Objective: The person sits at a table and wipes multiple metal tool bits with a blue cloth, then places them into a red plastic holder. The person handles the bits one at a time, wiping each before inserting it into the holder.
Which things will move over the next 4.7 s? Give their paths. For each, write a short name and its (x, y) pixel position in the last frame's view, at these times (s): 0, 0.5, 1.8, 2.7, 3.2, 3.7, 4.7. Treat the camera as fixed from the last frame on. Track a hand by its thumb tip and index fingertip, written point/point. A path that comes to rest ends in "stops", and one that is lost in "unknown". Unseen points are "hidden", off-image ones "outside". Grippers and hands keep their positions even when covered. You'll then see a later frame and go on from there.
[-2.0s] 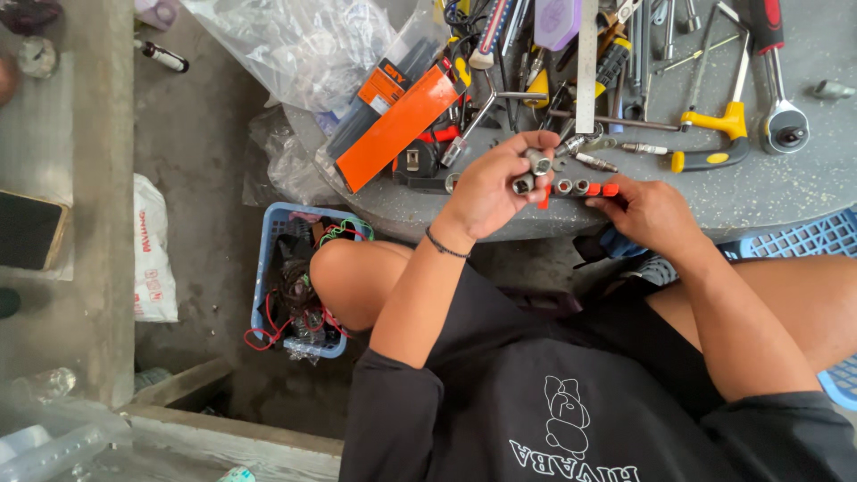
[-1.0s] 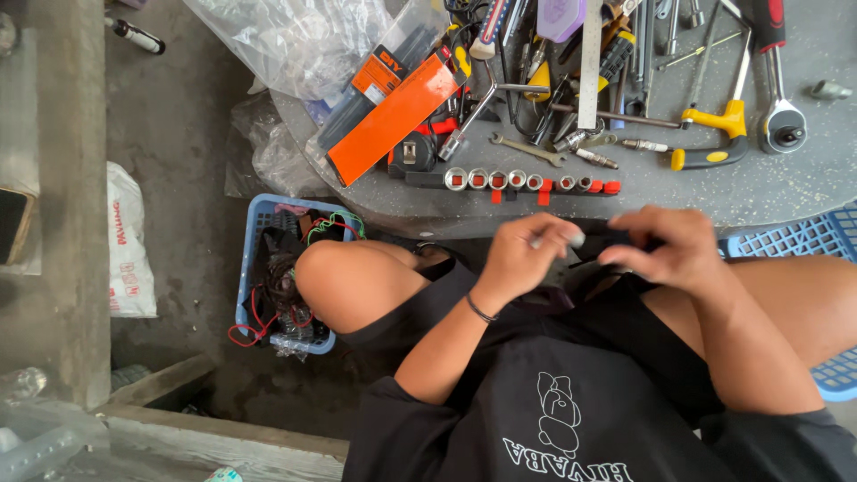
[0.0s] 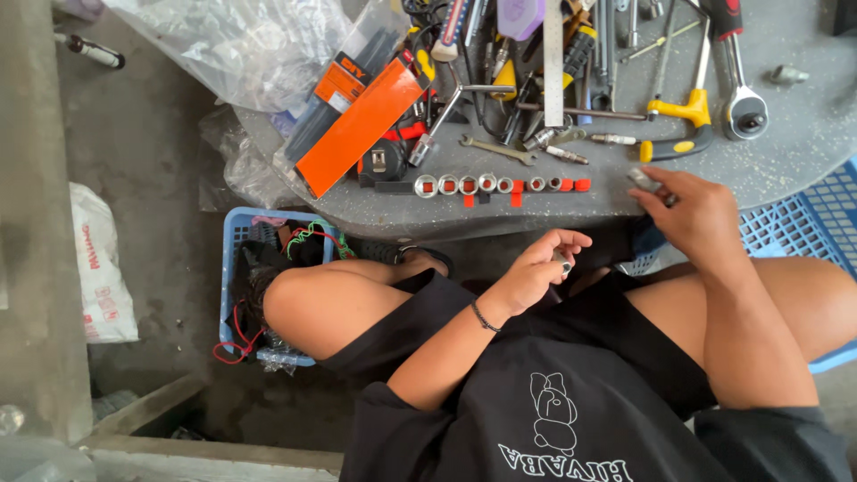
blue and dark grey cloth: (648, 238) (652, 256) (622, 225) (581, 298) (586, 252) (725, 172) (650, 231)
chrome socket: (562, 268) (579, 252) (558, 231) (530, 237) (543, 246) (523, 244) (624, 219)
chrome socket: (644, 181) (613, 169) (613, 169) (613, 169) (616, 199) (810, 43) (768, 7)
left hand: (571, 265)/(588, 244) (575, 264)/(589, 244) (550, 231)/(552, 228) (534, 245)/(522, 227) (544, 254)/(535, 235) (525, 255)/(514, 235) (621, 236)/(622, 205)
right hand: (633, 193)/(646, 164) (680, 238)/(691, 220) (626, 225)/(658, 220) (610, 271)/(598, 265) (604, 216)/(636, 193) (781, 71)/(801, 35) (701, 206)/(694, 193)

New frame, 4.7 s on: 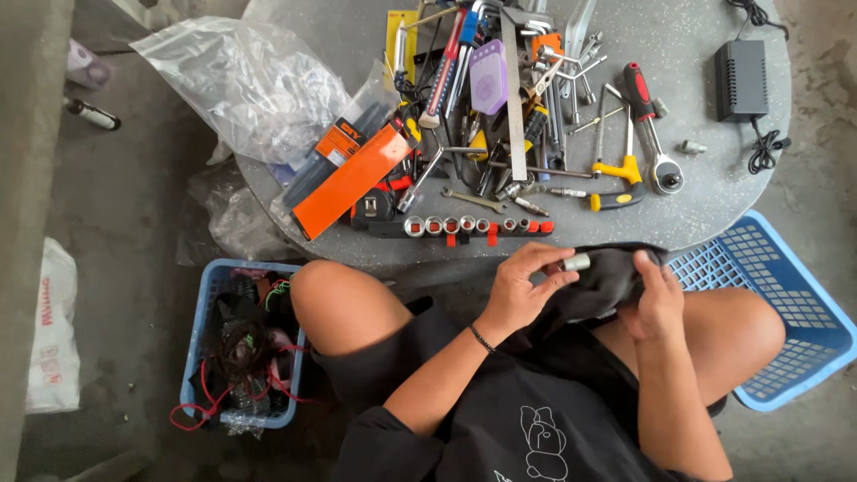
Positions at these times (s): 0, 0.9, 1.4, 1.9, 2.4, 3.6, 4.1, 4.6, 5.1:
blue and dark grey cloth: (603, 281) (567, 282) (578, 277) (600, 278) (584, 206) (604, 212) (575, 242) (583, 212) (572, 220)
chrome socket: (574, 262) (564, 290) (564, 277) hidden hidden (570, 225) (557, 237) stops
left hand: (574, 277)/(572, 250) (562, 299)/(567, 289) (559, 286)/(563, 268) (548, 262)/(550, 244) (563, 234)/(559, 209) (553, 218)/(558, 234) (565, 251)/(551, 235) (552, 249)/(570, 234) (563, 249)/(561, 228)
right hand: (639, 256)/(633, 246) (584, 301)/(588, 300) (572, 284)/(575, 278) (629, 268)/(628, 261) (598, 204)/(593, 197) (619, 192)/(607, 207) (575, 243)/(580, 222) (590, 212)/(585, 200) (589, 198)/(579, 206)

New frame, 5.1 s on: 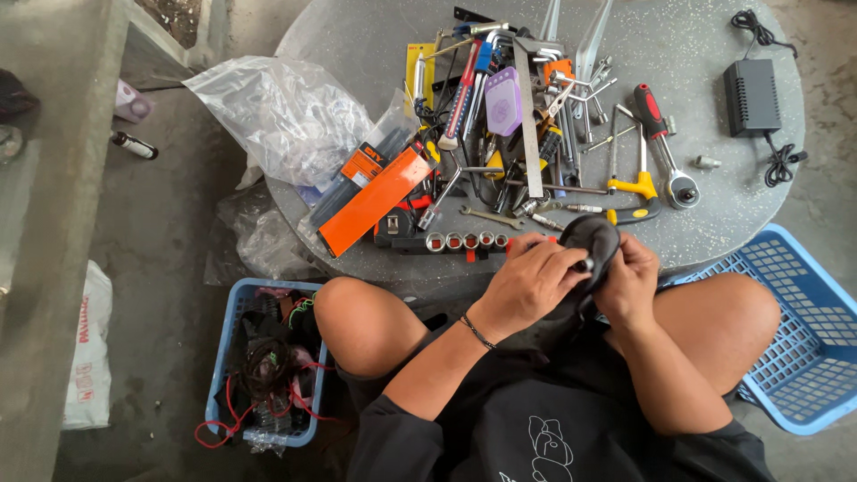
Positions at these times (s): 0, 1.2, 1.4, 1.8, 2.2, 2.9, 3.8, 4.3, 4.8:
blue and dark grey cloth: (589, 254) (592, 270) (603, 265) (587, 289) (590, 290) (708, 254) (572, 321) stops
chrome socket: (584, 265) (583, 271) (590, 264) (576, 279) (587, 288) (488, 230) (543, 247) (568, 245) (530, 250)
left hand: (585, 276)/(583, 255) (593, 281)/(584, 254) (588, 282)/(583, 251) (574, 279)/(575, 276) (583, 302)/(582, 278) (492, 239)/(479, 221) (533, 260)/(536, 233) (516, 277)/(508, 217) (510, 267)/(510, 248)
right hand: (605, 233)/(595, 242) (606, 265)/(595, 253) (615, 252)/(608, 256) (588, 287)/(599, 276) (597, 296)/(610, 286) (755, 236)/(762, 214) (551, 257)/(555, 234) (575, 241)/(565, 226) (530, 260)/(524, 239)

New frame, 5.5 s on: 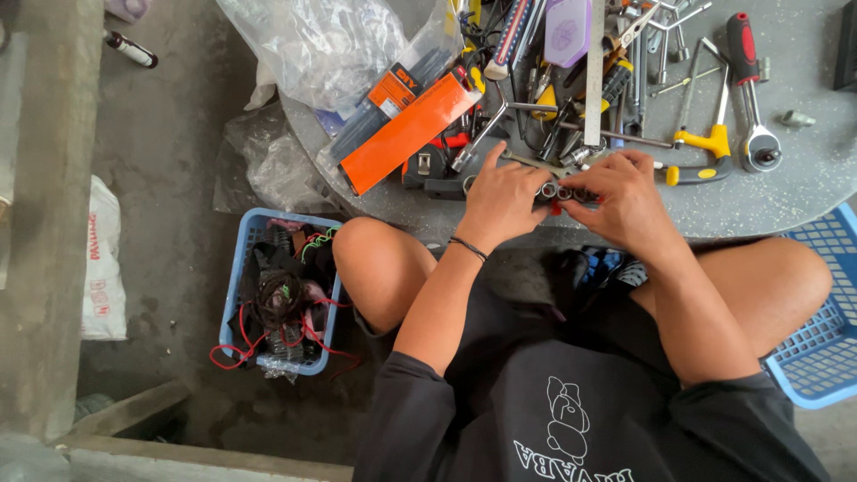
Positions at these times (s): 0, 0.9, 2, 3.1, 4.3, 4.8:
chrome socket: (763, 70) (763, 70) (763, 70) (763, 70) (763, 70) (795, 58)
small dark steel socket: (580, 194) (649, 196) (618, 205) (852, 170) (809, 171) (809, 171)
small dark steel socket: (595, 196) (595, 196) (593, 196) (830, 160) (789, 162) (789, 162)
left hand: (547, 211)/(545, 181) (570, 212)/(563, 191) (571, 212)/(567, 197) (587, 217)/(569, 177) (569, 229)/(560, 169) (534, 164)/(525, 148)
right hand: (567, 208)/(566, 184) (618, 198)/(622, 174) (583, 217)/(587, 192) (809, 170)/(822, 160) (848, 154)/outside (777, 82)/(793, 60)

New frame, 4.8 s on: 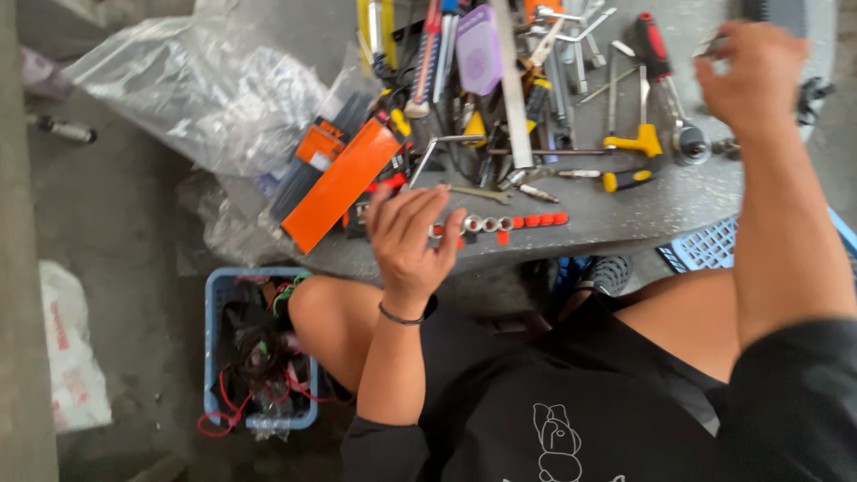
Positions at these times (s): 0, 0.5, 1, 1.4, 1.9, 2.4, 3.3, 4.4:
blue and dark grey cloth: (568, 273) (568, 273) (568, 273) (568, 273) (565, 275) (560, 308) (553, 310) (610, 268)
chrome socket: (710, 48) (539, 319) (509, 280) (509, 276) (514, 282) (509, 307) hidden (517, 274)
left hand: (460, 204)/(446, 191) (545, 310)/(554, 297) (513, 289)/(503, 265) (510, 292)/(508, 266) (502, 278)/(517, 262) (527, 322)/(525, 293) (534, 333)/(549, 325) (496, 267)/(524, 273)
right hand: (703, 68)/(714, 44) (564, 345)/(559, 317) (537, 299)/(545, 279) (532, 299)/(538, 280) (536, 298)/(540, 281) (567, 324)/(569, 312) (574, 309)/(565, 251) (633, 277)/(646, 280)

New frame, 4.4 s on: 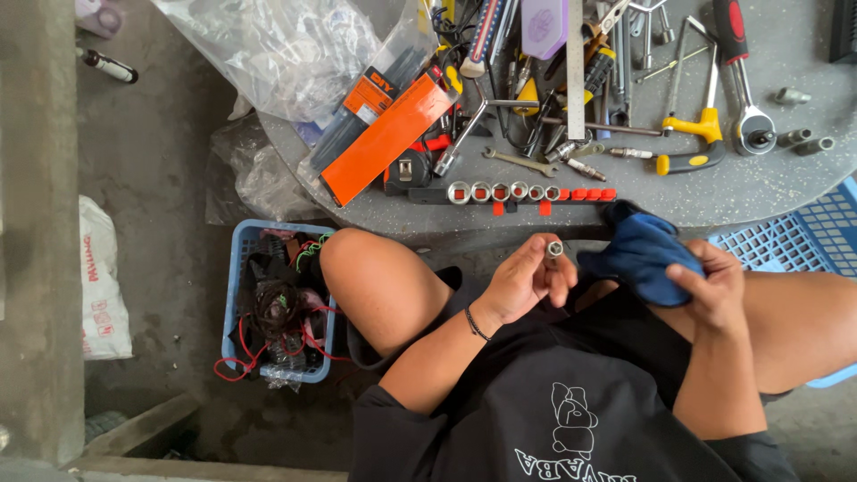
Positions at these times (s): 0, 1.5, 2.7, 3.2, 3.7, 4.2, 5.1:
blue and dark grey cloth: (643, 257) (601, 97) (606, 85) (601, 83) (608, 85) (608, 97) (597, 96)
chrome socket: (554, 249) hidden (571, 115) (570, 112) (569, 110) (568, 107) (577, 107)
left hand: (534, 240)/(561, 249) (558, 128)/(570, 99) (567, 131)/(563, 104) (553, 139)/(559, 112) (560, 147)/(568, 127) (562, 130)/(567, 84) (561, 117)/(565, 98)
right hand: (668, 267)/(681, 271) (600, 112)/(614, 95) (621, 73)/(608, 82) (579, 127)/(583, 109) (583, 110)/(600, 103) (617, 105)/(624, 84) (577, 125)/(584, 94)

